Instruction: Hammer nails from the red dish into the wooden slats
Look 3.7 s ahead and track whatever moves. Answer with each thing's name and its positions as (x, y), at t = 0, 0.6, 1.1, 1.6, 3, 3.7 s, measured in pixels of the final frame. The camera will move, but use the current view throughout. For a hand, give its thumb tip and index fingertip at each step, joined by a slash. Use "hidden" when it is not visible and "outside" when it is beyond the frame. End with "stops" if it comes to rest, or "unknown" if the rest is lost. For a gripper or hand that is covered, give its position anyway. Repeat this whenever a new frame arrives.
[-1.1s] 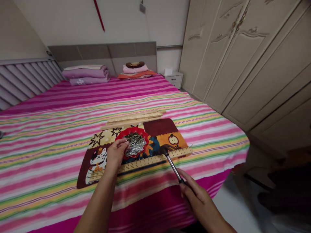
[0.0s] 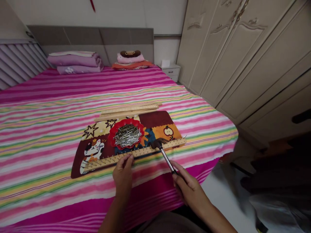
claw hammer with black grip: (169, 162) (167, 164) (164, 166) (149, 168) (175, 158) (177, 157)
wooden slat studded with nails: (136, 154) (136, 154) (136, 154) (136, 154) (120, 158) (123, 157)
left hand: (132, 155)/(131, 155) (135, 156)/(135, 156) (135, 156)/(136, 155) (135, 157)/(137, 157) (106, 163)/(109, 159) (126, 141)/(126, 143)
right hand: (173, 173)/(169, 161) (173, 175)/(168, 162) (169, 177)/(163, 165) (158, 178)/(149, 164) (180, 168)/(176, 156) (181, 167)/(178, 156)

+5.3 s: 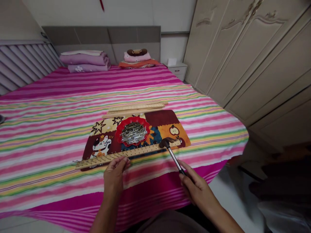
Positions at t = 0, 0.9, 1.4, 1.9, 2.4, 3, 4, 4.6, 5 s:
claw hammer with black grip: (176, 162) (174, 165) (168, 168) (147, 163) (162, 162) (175, 161) (174, 163) (172, 165) (173, 166)
steel nail: (127, 159) (128, 154) (129, 154) (132, 154) hidden hidden hidden hidden hidden
steel nail: hidden hidden hidden hidden hidden hidden (124, 134) (124, 140) (124, 147)
left hand: (127, 157)/(123, 158) (128, 154)/(128, 155) (130, 155)/(129, 155) (131, 156)/(132, 156) (129, 157)/(129, 157) (123, 140)/(126, 141) (124, 134)/(124, 133) (123, 141)/(121, 138) (123, 147)/(120, 146)
right hand: (180, 173)/(177, 160) (178, 177)/(174, 163) (174, 180)/(167, 165) (154, 174)/(146, 161) (169, 173)/(162, 160) (181, 172)/(176, 161) (180, 173)/(175, 162) (178, 175)/(173, 164) (178, 176)/(173, 164)

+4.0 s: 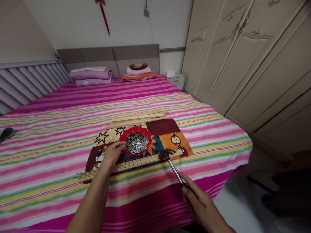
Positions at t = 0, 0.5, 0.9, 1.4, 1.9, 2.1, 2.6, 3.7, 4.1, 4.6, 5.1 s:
claw hammer with black grip: (176, 174) (175, 176) (175, 177) (175, 177) (175, 178) (175, 178) (162, 176) (172, 171) (177, 171) stops
steel nail: (127, 144) (127, 150) (127, 158) (134, 164) (135, 164) (135, 164) (137, 163) hidden hidden hidden hidden
left hand: (127, 145)/(126, 143) (126, 151)/(124, 149) (126, 158)/(123, 156) (134, 165)/(133, 164) (135, 166)/(135, 166) (135, 165)/(135, 165) (136, 165)/(137, 163) (129, 159)/(130, 157) (134, 143)/(129, 146) (132, 146)/(131, 148) (132, 143)/(131, 145)
right hand: (183, 185)/(177, 173) (182, 187)/(176, 175) (182, 188)/(176, 174) (182, 188)/(175, 175) (181, 190)/(175, 176) (180, 191)/(175, 176) (170, 189)/(163, 175) (179, 183)/(173, 169) (184, 184)/(178, 170) stops

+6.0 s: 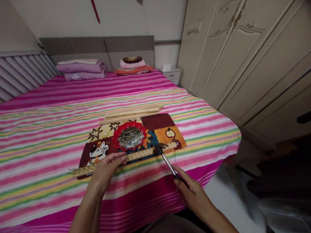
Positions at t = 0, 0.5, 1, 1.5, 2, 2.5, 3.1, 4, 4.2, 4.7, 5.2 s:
claw hammer with black grip: (170, 167) (170, 168) (170, 169) (164, 169) (150, 166) (164, 163) (169, 163) (169, 166) (169, 166) (171, 167) (172, 168)
steel nail: (126, 155) (132, 160) (134, 157) (135, 155) (135, 156) hidden hidden hidden hidden hidden hidden
steel nail: hidden hidden hidden hidden hidden hidden hidden (124, 147) (127, 149) (135, 159) (138, 155)
left hand: (126, 157)/(124, 154) (132, 160)/(128, 160) (134, 158)/(134, 157) (135, 157)/(136, 156) (136, 158)/(138, 158) (131, 160)/(132, 156) (124, 144)/(125, 146) (123, 149)/(124, 146) (127, 151)/(124, 147) (138, 159)/(133, 158) (138, 156)/(138, 154)
right hand: (175, 178)/(170, 165) (175, 179)/(170, 166) (175, 179)/(170, 166) (170, 181)/(164, 167) (158, 178)/(149, 164) (171, 175)/(165, 162) (175, 175)/(169, 161) (174, 177)/(169, 164) (174, 178)/(169, 165) stops

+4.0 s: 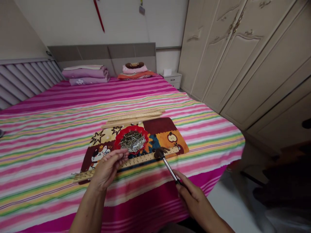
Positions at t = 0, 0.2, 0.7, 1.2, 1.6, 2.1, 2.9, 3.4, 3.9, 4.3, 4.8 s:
claw hammer with black grip: (171, 172) (171, 172) (173, 173) (174, 174) (173, 174) (171, 174) (171, 175) (158, 171) (166, 170) (184, 166) (186, 167)
steel nail: (126, 151) (129, 154) (137, 164) (140, 160) (140, 159) (140, 158) (141, 158) (141, 159) hidden hidden hidden
left hand: (125, 153)/(126, 151) (129, 156)/(126, 152) (140, 163)/(135, 162) (140, 160)/(140, 159) (141, 160)/(142, 160) (140, 160)/(140, 158) (141, 160)/(141, 160) (141, 161)/(142, 159) (142, 162)/(142, 159) (146, 168)/(147, 162) (144, 158)/(148, 157)
right hand: (177, 183)/(171, 170) (177, 184)/(171, 170) (178, 185)/(172, 171) (179, 185)/(173, 171) (178, 187)/(172, 172) (178, 188)/(171, 173) (176, 188)/(171, 173) (166, 182)/(158, 168) (172, 181)/(165, 167) (186, 176)/(185, 165) (188, 179)/(189, 167)

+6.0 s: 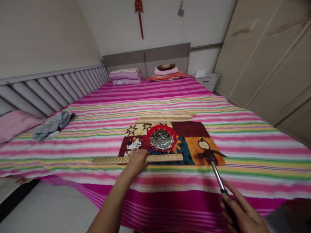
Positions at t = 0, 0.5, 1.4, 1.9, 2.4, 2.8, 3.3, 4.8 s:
claw hammer with black grip: (219, 180) (214, 178) (211, 175) (219, 176) (235, 184) (236, 183) (237, 181) (238, 184)
wooden slat studded with nails: (138, 159) (136, 159) (138, 160) (143, 159) (148, 158) stops
left hand: (143, 161)/(148, 156) (143, 167)/(140, 157) (93, 164)/(92, 163) unknown
right hand: (220, 190)/(221, 179) (214, 187)/(216, 177) (211, 183)/(214, 174) (219, 181)/(220, 172) (234, 184)/(233, 175) (239, 186)/(233, 178) (241, 184)/(233, 179) (243, 188)/(233, 179)

